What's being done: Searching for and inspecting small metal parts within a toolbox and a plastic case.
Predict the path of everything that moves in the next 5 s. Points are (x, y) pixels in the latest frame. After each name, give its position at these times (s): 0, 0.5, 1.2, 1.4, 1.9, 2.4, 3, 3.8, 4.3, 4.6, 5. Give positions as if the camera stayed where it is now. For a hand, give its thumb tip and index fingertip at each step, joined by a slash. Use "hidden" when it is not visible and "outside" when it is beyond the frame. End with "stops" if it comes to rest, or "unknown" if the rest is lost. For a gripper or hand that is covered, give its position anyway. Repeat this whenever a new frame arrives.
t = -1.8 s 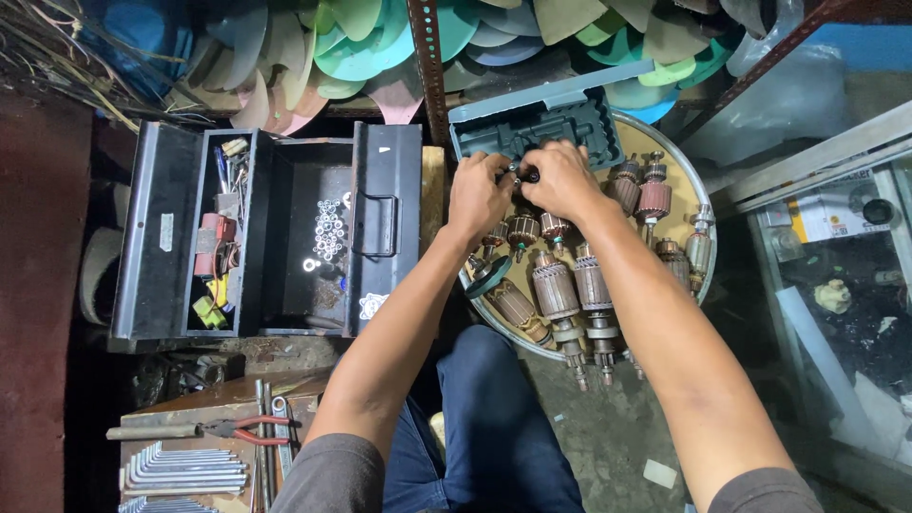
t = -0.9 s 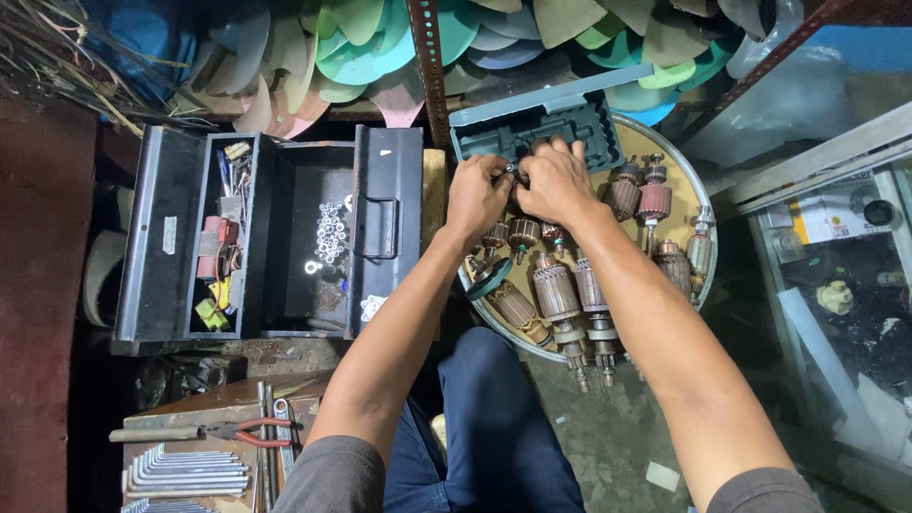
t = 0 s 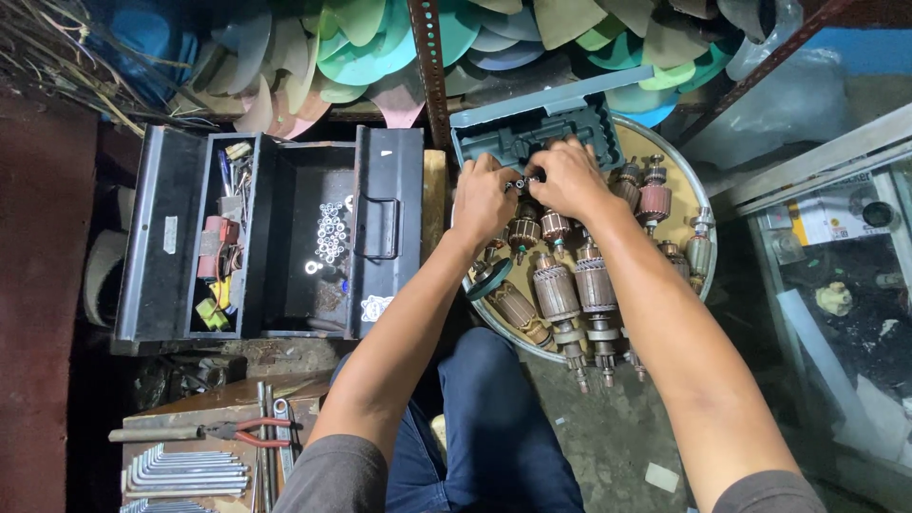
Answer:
small chrome socket: hidden hidden hidden hidden hidden hidden (307, 234) (422, 395) (457, 429) (478, 394) (515, 321)
left hand: (515, 193)/(517, 182) (513, 193)/(512, 176) (410, 207)/(406, 195) (344, 222)/(339, 213) (330, 238)/(330, 231) (325, 235)/(327, 223) (310, 243)/(298, 231) (417, 416)/(412, 386) (445, 426)/(459, 395) (464, 392)/(477, 372) (505, 318)/(506, 308)
right hand: (531, 184)/(535, 177) (533, 180)/(537, 171) (424, 208)/(420, 197) (361, 220)/(359, 215) (345, 213)/(336, 213) (334, 221)/(339, 219) (319, 231)/(304, 215) (432, 411)/(428, 367) (457, 459)/(455, 436) (474, 418)/(476, 399) (517, 342)/(517, 323)

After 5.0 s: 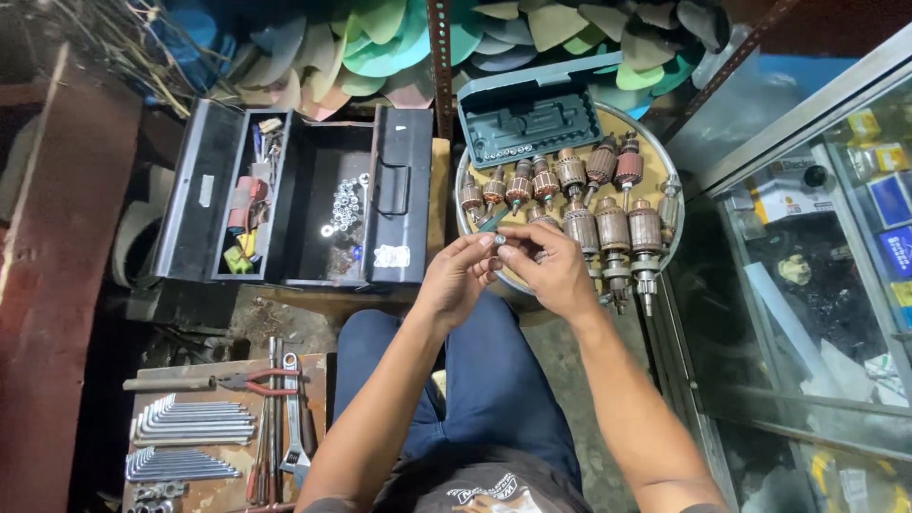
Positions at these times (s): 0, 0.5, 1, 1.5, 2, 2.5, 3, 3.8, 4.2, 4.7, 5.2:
small chrome socket: (499, 239) (553, 151) (543, 148) hidden hidden hidden hidden hidden hidden hidden hidden
small chrome socket: hidden hidden hidden hidden hidden hidden hidden hidden hidden (350, 209) (402, 296)
left hand: (491, 240)/(492, 238) (525, 159)/(534, 150) (527, 157)/(530, 152) (530, 161)/(529, 156) (503, 178)/(501, 164) (362, 209)/(360, 200) (352, 211)/(347, 207) (348, 215)/(343, 214) (333, 195)/(323, 183) (356, 220)/(352, 209) (406, 307)/(397, 283)
right hand: (500, 252)/(500, 234) (557, 157)/(553, 145) (549, 151)/(544, 150) (547, 158)/(548, 158) (530, 169)/(529, 155) (375, 191)/(370, 181) (354, 191)/(350, 193) (347, 187)/(352, 196) (328, 180)/(328, 180) (350, 214)/(349, 210) (409, 313)/(404, 287)

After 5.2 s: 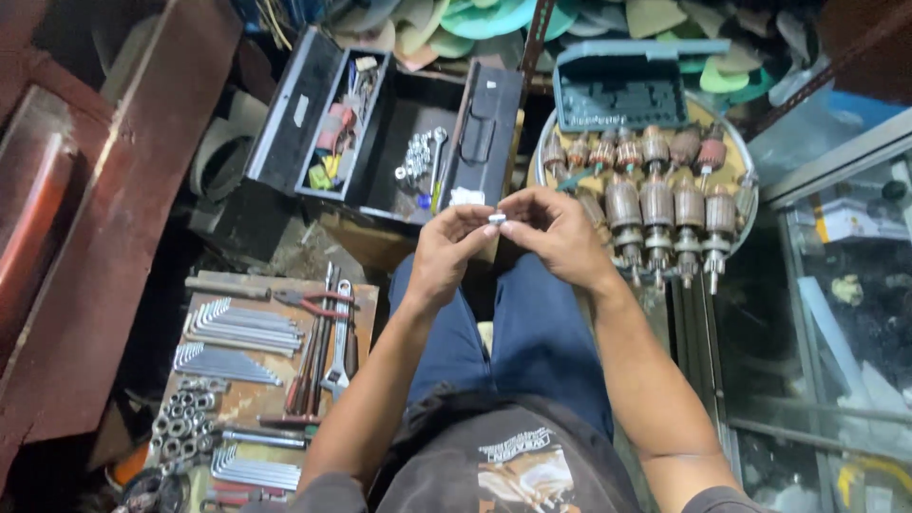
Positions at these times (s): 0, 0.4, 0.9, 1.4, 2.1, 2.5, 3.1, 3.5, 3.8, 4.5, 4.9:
small chrome socket: (497, 218) (520, 248) (523, 249) (540, 232) (626, 154) (642, 127) hidden hidden hidden hidden hidden
left hand: (499, 229)/(491, 208) (521, 260)/(513, 237) (523, 261)/(515, 239) (542, 244)/(536, 227) (622, 164)/(621, 150) (616, 132)/(627, 116) (606, 130)/(620, 128) (611, 136)/(621, 129) (601, 151)/(609, 140) (480, 181)/(483, 168) (422, 196)/(420, 187)
right hand: (504, 233)/(503, 208) (526, 263)/(525, 240) (528, 263)/(529, 240) (546, 242)/(546, 225) (629, 163)/(632, 150) (649, 133)/(645, 124) (636, 137)/(635, 131) (644, 131)/(642, 124) (628, 143)/(626, 137) (492, 186)/(489, 174) (434, 188)/(434, 181)

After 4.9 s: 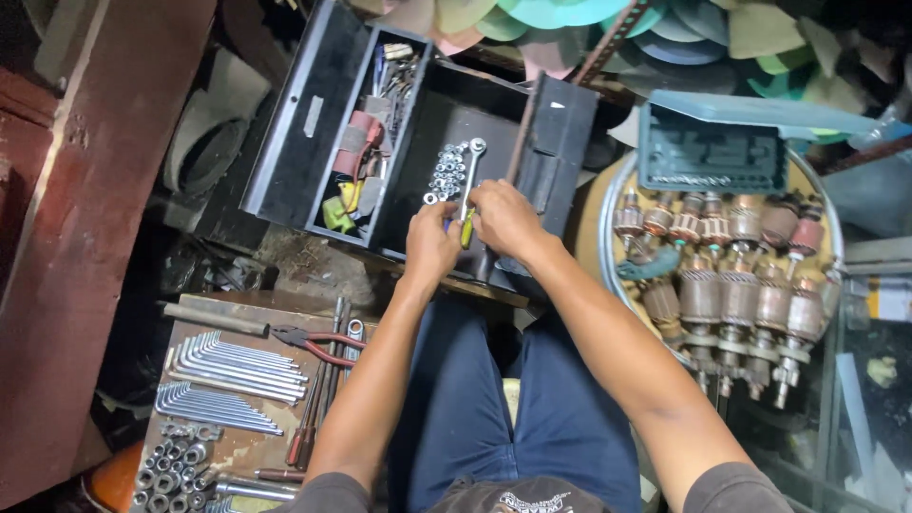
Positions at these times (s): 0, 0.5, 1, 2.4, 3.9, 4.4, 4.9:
small chrome socket: hidden hidden hidden (500, 254) (600, 413) (601, 410) (628, 371)
left hand: (459, 224)/(457, 210) (443, 195)/(438, 182) (443, 184)/(438, 176) (496, 263)/(496, 248) (590, 418)/(591, 394) (593, 416)/(588, 386) (620, 373)/(615, 354)
right hand: (476, 220)/(476, 211) (462, 159)/(456, 159) (452, 160)/(450, 160) (502, 268)/(501, 251) (594, 431)/(611, 413) (594, 428)/(609, 406) (624, 386)/(635, 362)

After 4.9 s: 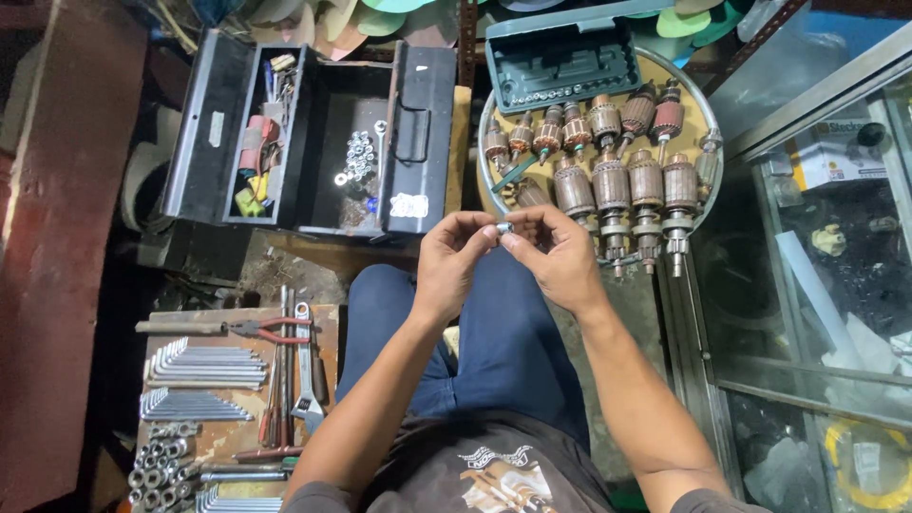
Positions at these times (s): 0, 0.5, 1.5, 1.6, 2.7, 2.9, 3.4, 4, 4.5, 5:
small chrome socket: (503, 228) (577, 145) hidden hidden hidden hidden hidden hidden hidden hidden
left hand: (496, 231)/(492, 220) (568, 153)/(565, 141) (576, 127)/(575, 112) (576, 129)/(576, 112) (511, 169)/(508, 148) (543, 150)/(540, 135) (526, 140)/(525, 126) (372, 177)/(365, 163) (371, 172)/(364, 166) (368, 167)/(365, 164)
right hand: (502, 241)/(506, 218) (579, 157)/(581, 137) (598, 103)/(606, 103) (599, 100)/(609, 103) (601, 116)/(599, 108) (595, 124)/(594, 118) (553, 121)/(553, 111) (375, 152)/(374, 149) (381, 157)/(377, 157) (373, 160)/(372, 160)

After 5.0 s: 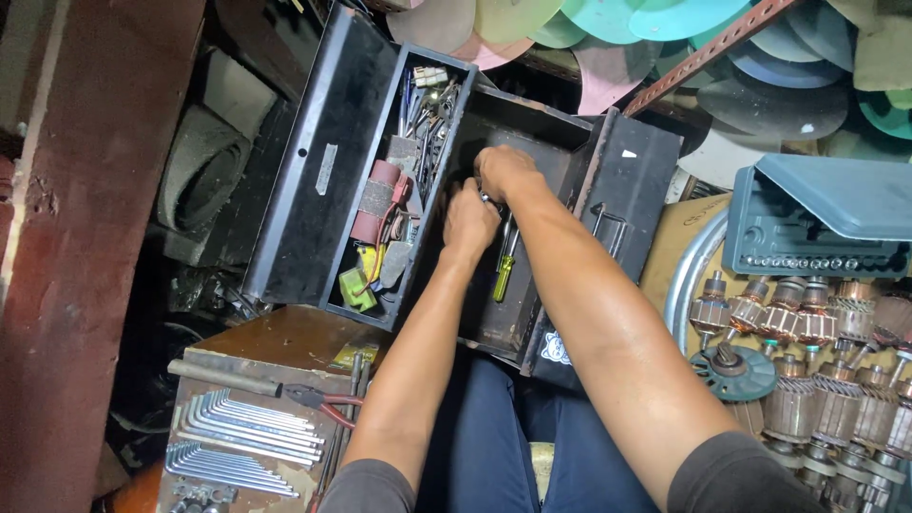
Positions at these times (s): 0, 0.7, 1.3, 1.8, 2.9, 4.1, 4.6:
small chrome socket: hidden hidden (509, 224) (622, 423) outside outside outside
left hand: (487, 204)/(479, 191) (483, 203)/(476, 185) (505, 241)/(501, 220) (616, 442)/(619, 405) outside outside outside
right hand: (487, 183)/(481, 177) (481, 173)/(482, 171) (520, 226)/(511, 216) (627, 446)/(630, 414) outside outside outside

